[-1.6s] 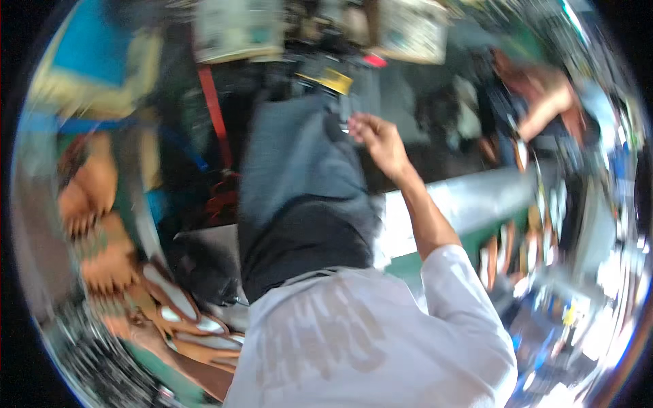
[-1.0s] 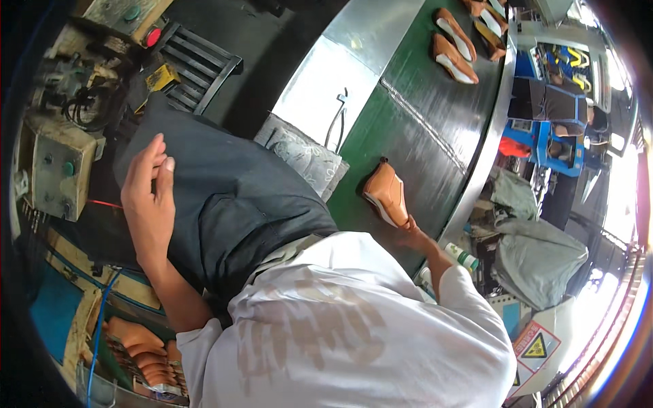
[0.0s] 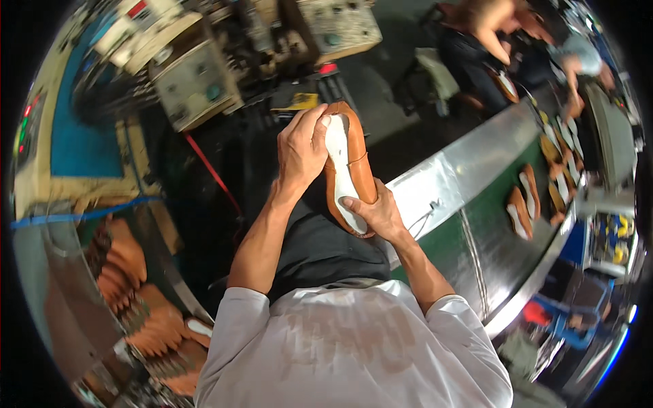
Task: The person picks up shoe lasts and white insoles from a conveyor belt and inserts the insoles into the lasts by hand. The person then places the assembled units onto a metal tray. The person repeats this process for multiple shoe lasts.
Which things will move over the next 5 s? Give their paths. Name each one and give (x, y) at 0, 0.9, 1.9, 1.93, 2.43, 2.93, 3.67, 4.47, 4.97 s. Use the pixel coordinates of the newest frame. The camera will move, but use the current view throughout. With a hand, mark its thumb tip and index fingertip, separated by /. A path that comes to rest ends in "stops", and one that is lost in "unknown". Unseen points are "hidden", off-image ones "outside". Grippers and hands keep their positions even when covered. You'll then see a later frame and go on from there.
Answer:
tan boot on last with white insole: (348, 168) (323, 180) (317, 141) (322, 136) outside outside outside outside outside
tan boot on last with white insole: hidden hidden (260, 13) (260, 13) (237, 17) (210, 163) (233, 145) (182, 238) outside
left hand: (326, 120)/(326, 109) (300, 130)/(302, 120) (282, 108)/(287, 110) (281, 105)/(286, 109) (216, 8)/(224, 2) (190, 180)/(206, 159) (216, 161)/(224, 145) (180, 258)/(171, 236) outside
right hand: (346, 205)/(359, 191) (324, 202)/(336, 190) (348, 199)/(330, 165) (349, 196)/(334, 159) (322, 46)/(292, 5) (258, 41)/(238, 12) outside (244, 27)/(225, 12) (274, 121)/(269, 115)

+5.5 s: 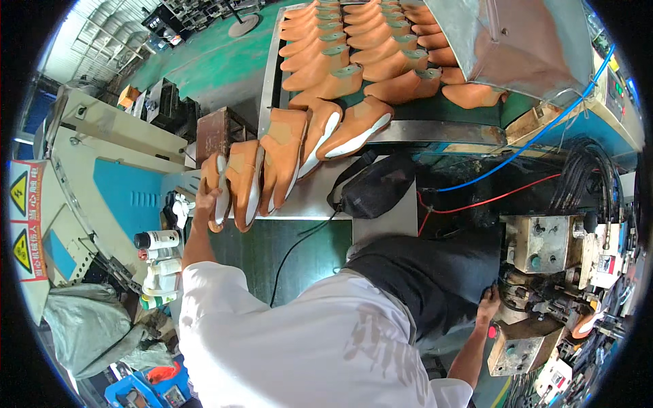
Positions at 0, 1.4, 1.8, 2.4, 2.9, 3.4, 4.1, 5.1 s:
tan boot on last with white insole: (586, 325) (586, 325) (586, 325) (586, 325) (586, 325) (586, 325) (549, 350) (485, 355)
tan boot on last with white insole: (214, 191) (232, 192) (232, 192) (232, 192) hidden hidden hidden hidden
left hand: (219, 189)/(207, 176) (452, 191)/(463, 191) (453, 298)/(454, 295) (458, 295)/(457, 291) (452, 281)/(456, 281) (555, 302)/(556, 294) (537, 338)/(560, 329) (434, 320)/(478, 334)
right hand: (490, 288)/(494, 284) (477, 303)/(485, 299) (475, 307)/(483, 303) (478, 301)/(486, 298) (472, 296)/(480, 293) (461, 301)/(468, 300) (522, 368)/(526, 363) (477, 353)/(497, 343)

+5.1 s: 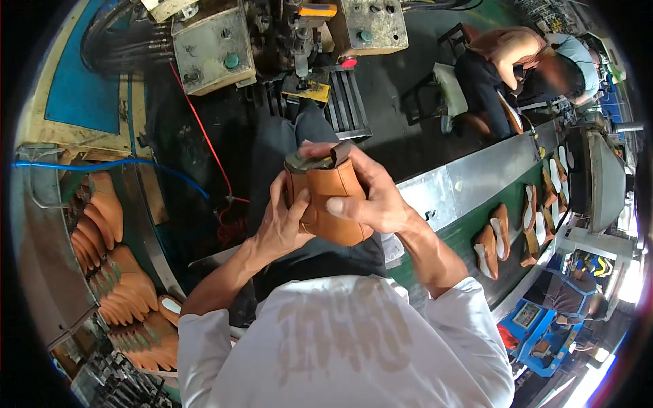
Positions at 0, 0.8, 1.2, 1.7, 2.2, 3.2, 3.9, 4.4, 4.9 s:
tan boot on last with white insole: (329, 199) (292, 163) (285, 218) (318, 219) (326, 207) (335, 158) (345, 160) (399, 163) (426, 209)
left hand: (322, 221)/(311, 187) (298, 210)/(283, 159) (253, 234)/(264, 162) (310, 246)/(318, 189) (317, 227)/(322, 181) (318, 83)/(328, 84) (330, 118)/(329, 93) (374, 196)/(366, 152) (409, 215)/(405, 197)
right hand: (332, 205)/(314, 155) (312, 230)/(313, 148) (293, 258)/(319, 172) (294, 261)/(324, 179) (305, 247)/(322, 176) (339, 105)/(311, 122) (336, 122)/(335, 96) (417, 158)/(419, 153) (418, 232)/(425, 232)

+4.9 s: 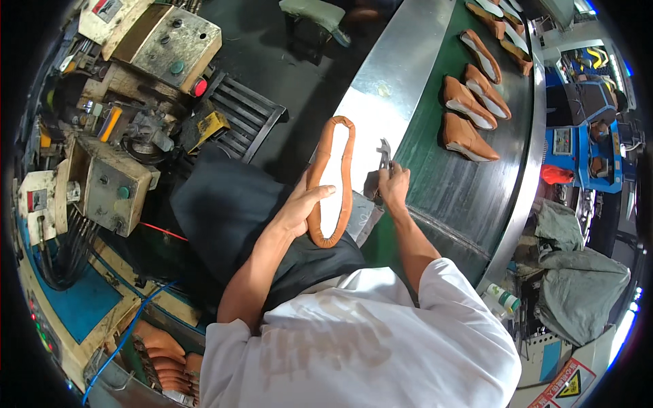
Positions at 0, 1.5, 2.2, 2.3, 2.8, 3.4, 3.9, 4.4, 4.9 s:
tan boot on last with white insole: (331, 182) (298, 149) (272, 220) (258, 206) (197, 339) (345, 406) (397, 354) hidden hidden
tan boot on last with white insole: (466, 139) (466, 139) (466, 139) (466, 139) (466, 139) (466, 139) (466, 139) (466, 139) (455, 152)
metal lasting pliers: (384, 158) (359, 148) stops
left hand: (332, 189)/(326, 165) (307, 216)/(277, 167) (299, 258)/(268, 233) (293, 253)/(252, 225) (247, 354)/(192, 331) (342, 404)/outside (395, 352)/(397, 363) (217, 368)/(209, 367) (233, 203)/(238, 189)
right hand: (382, 171)/(391, 163) (368, 130)/(367, 122) (233, 170)/(240, 173) (214, 140)/(221, 158) (153, 349)/(126, 311) (175, 283)/(175, 279) (180, 217)/(181, 214) (217, 198)/(212, 198) (468, 176)/(480, 155)

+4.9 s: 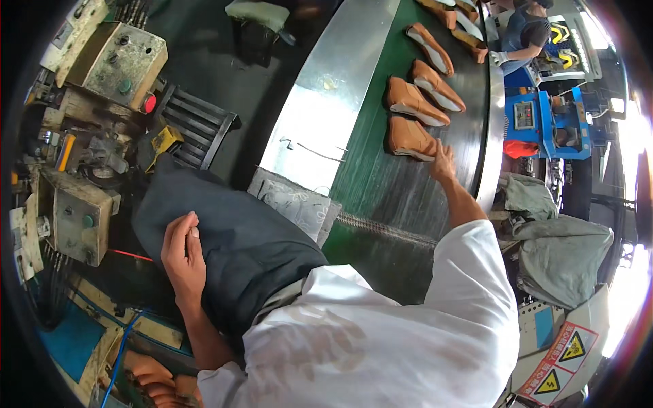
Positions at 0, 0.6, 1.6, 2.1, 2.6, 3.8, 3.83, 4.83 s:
tan boot on last with white insole: (412, 139) (386, 168) (148, 284) (143, 246) (86, 227) (82, 122) (82, 122) hidden
left hand: (190, 229)/(192, 215) (261, 174)/(265, 157) (134, 232)/(133, 226) (132, 207)/(133, 200) (122, 183)/(126, 175) (145, 219)/(140, 215) stops
right hand: (430, 160)/(439, 137) (380, 175)/(400, 161) (194, 256)/(189, 219) (235, 242)/(184, 246) (191, 224)/(133, 221) (111, 163)/(114, 156) (110, 166)/(112, 160) unknown

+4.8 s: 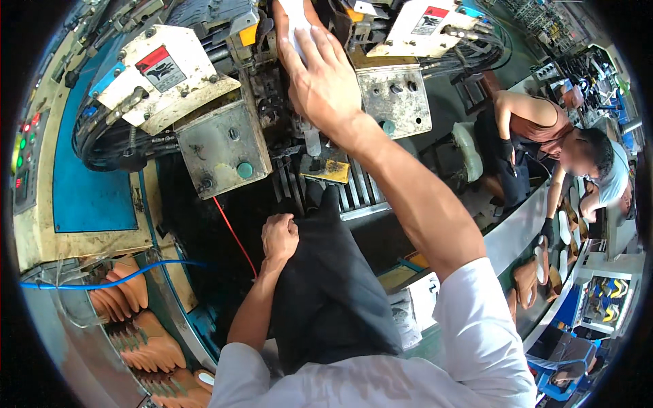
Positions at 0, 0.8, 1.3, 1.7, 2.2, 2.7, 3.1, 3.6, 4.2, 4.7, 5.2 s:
tan boot on last with white insole: (298, 29) (291, 6) (316, 23) (316, 23) (316, 23) (316, 23) (316, 23) (316, 23) (316, 23) (316, 23) (332, 94)
left hand: (292, 223)/(290, 217) (296, 224)/(296, 217) (289, 219)/(290, 212) (281, 210)/(286, 204) (135, 136)/(134, 126) (127, 146)/(128, 138) (127, 145)/(129, 139) (130, 147)/(129, 142) (138, 140)/(134, 141) (173, 128)/(169, 113) (301, 62)/(304, 71)
right hand: (298, 74)/(288, 37) (281, 25)/outside (385, 262)/(385, 246) (444, 315)/(445, 308) (323, 231)/(326, 214) (309, 234)/(316, 221) (310, 233)/(317, 222) (310, 235)/(318, 225) (315, 232)/(321, 223) (327, 226)/(332, 216) (330, 229)/(334, 215)

